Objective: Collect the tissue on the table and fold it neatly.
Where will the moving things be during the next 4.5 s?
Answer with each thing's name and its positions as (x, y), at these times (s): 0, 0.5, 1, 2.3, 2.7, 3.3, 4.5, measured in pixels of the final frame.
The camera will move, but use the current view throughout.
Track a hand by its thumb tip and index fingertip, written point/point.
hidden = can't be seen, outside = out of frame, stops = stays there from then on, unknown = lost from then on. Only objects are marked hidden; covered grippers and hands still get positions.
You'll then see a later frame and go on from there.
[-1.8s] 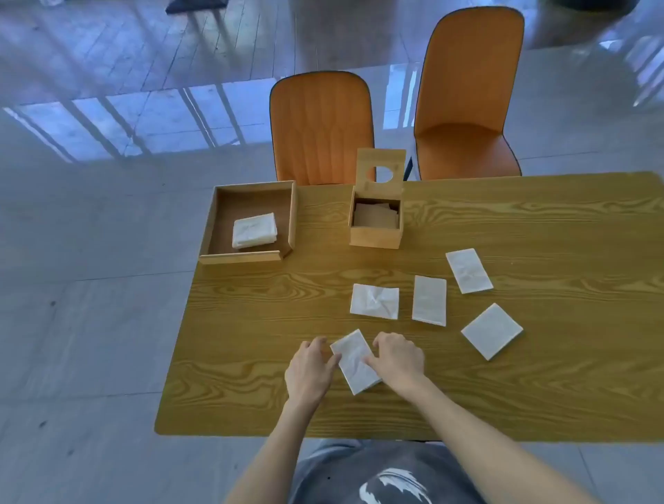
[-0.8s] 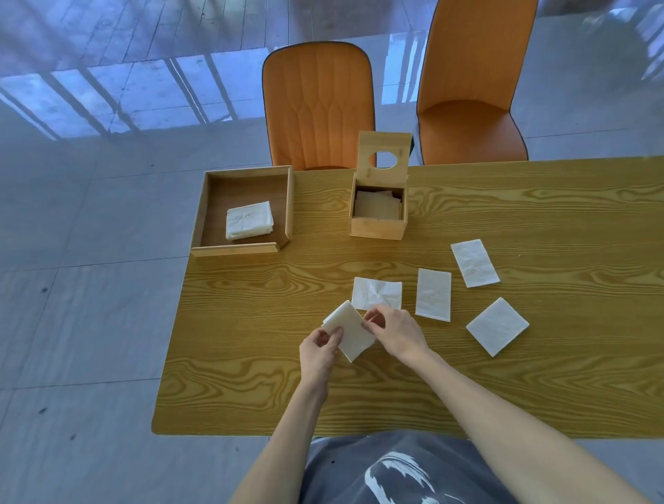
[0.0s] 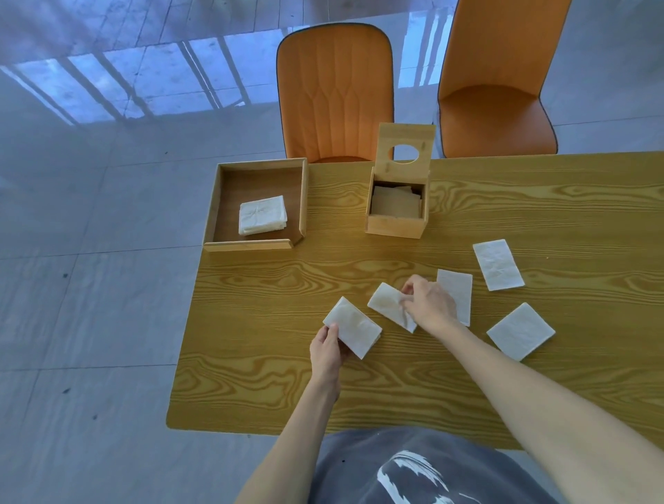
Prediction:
white folded tissue: (353, 327) (352, 327) (370, 325) (395, 321) (394, 322) (391, 325) (397, 324)
white folded tissue: (393, 307) (355, 322) (371, 323) (394, 320) (394, 321) (391, 323) hidden
white folded tissue: (455, 295) (455, 295) (455, 295) (447, 303) (435, 303) (432, 302) (396, 323)
left hand: (335, 327)/(345, 324) (326, 317)/(349, 321) (361, 324)/(363, 319) (385, 318)/(390, 312) (382, 319)/(389, 312) (379, 320)/(385, 314) (391, 324)/(390, 315)
right hand: (402, 296)/(406, 289) (363, 322)/(362, 316) (377, 320)/(382, 317) (462, 308)/(461, 313) (446, 307)/(454, 308) (440, 313)/(447, 308) (413, 319)/(425, 311)

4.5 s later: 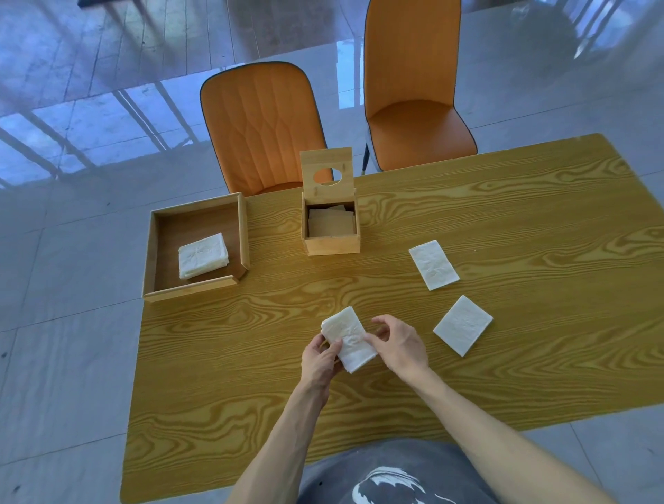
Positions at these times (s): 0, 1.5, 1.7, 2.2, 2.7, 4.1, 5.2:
white folded tissue: (349, 340) (391, 332) (392, 329) (381, 318) (374, 315) (358, 320) (363, 319)
white folded tissue: (463, 325) (394, 329) (393, 328) (382, 317) (375, 313) hidden hidden
white folded tissue: (434, 265) (434, 265) (434, 265) (433, 263) (428, 268) (358, 317) hidden
left hand: (343, 341)/(341, 332) (375, 320)/(387, 319) (377, 317)/(389, 317) (374, 316)/(373, 309) (365, 313)/(363, 306) (349, 324)/(356, 318) (348, 334)/(347, 319)
right hand: (361, 332)/(374, 321) (396, 320)/(396, 316) (392, 318)/(396, 318) (436, 268)/(444, 267) (434, 271)/(453, 272) (369, 315)/(378, 315) (376, 324)/(373, 308)

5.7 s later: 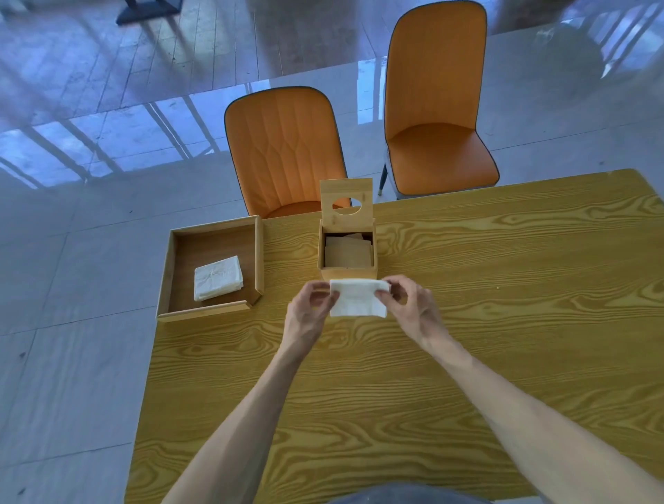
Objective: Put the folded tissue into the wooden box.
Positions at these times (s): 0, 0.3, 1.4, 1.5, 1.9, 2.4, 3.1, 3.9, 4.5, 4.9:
white folded tissue: (359, 297) (344, 245) (347, 249) (348, 250) (335, 249) stops
stack of white tissues: (218, 279) (218, 279) (218, 279) (218, 279) (218, 279) (218, 277) (219, 279) (225, 281) (223, 282) (244, 276)
left hand: (338, 292)/(332, 287) (323, 233)/(318, 234) (325, 245)/(315, 241) (325, 246)/(317, 243) (303, 269)/(297, 270) (188, 277)/(187, 277) (189, 275)/(187, 284) (203, 287)/(203, 278) (200, 279)/(200, 276) (211, 265)/(221, 268)
right hand: (377, 290)/(381, 286) (362, 229)/(368, 233) (365, 246)/(374, 233) (367, 247)/(374, 234) (337, 236)/(336, 231) (238, 273)/(238, 275) (219, 275)/(218, 282) (224, 278)/(237, 247) (227, 276)/(230, 262) (245, 268)/(254, 260)

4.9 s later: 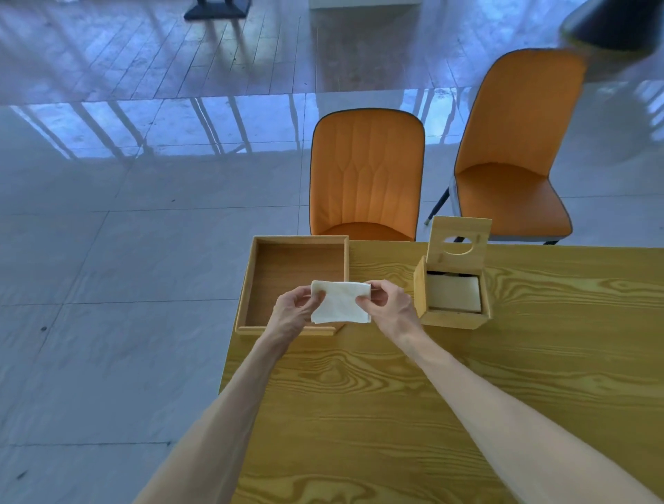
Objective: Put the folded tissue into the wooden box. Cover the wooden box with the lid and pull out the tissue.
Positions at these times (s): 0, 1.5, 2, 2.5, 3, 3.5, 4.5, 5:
stack of white tissues: (340, 301) (463, 290) stops
wooden lid with oval hole: (458, 244) (458, 244) (458, 244) (460, 244) (472, 254) (470, 259) (461, 290) (459, 289)
left hand: (324, 288)/(325, 291) (442, 273)/(436, 277) (434, 282)/(421, 269) (440, 235)/(429, 203) (452, 227)/(447, 229) (448, 252)/(444, 256) (443, 313)/(421, 287) (448, 296)/(421, 279)
right hand: (358, 297)/(363, 288) (484, 274)/(483, 281) (479, 277)/(493, 272) (488, 259)/(493, 233) (491, 270)/(499, 253) (533, 252)/(496, 264) (479, 306)/(488, 280) (451, 287)/(453, 275)

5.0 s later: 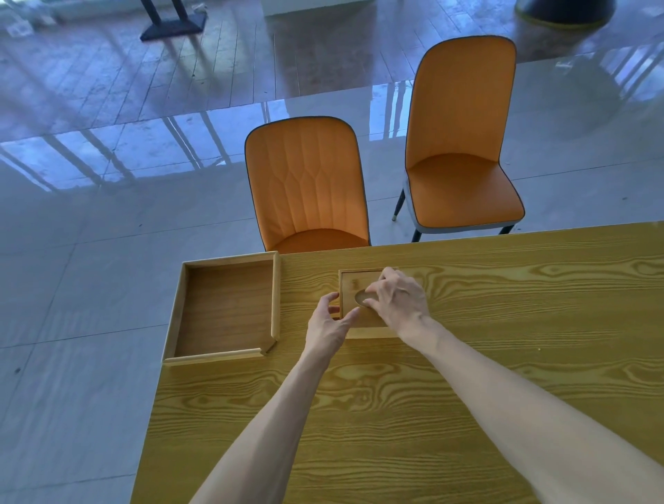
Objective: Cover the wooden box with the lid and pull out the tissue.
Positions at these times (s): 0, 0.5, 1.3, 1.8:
right hand: (364, 296)/(369, 282) (373, 290)/(372, 294) (370, 289)/(374, 278) (383, 286)/(381, 289)

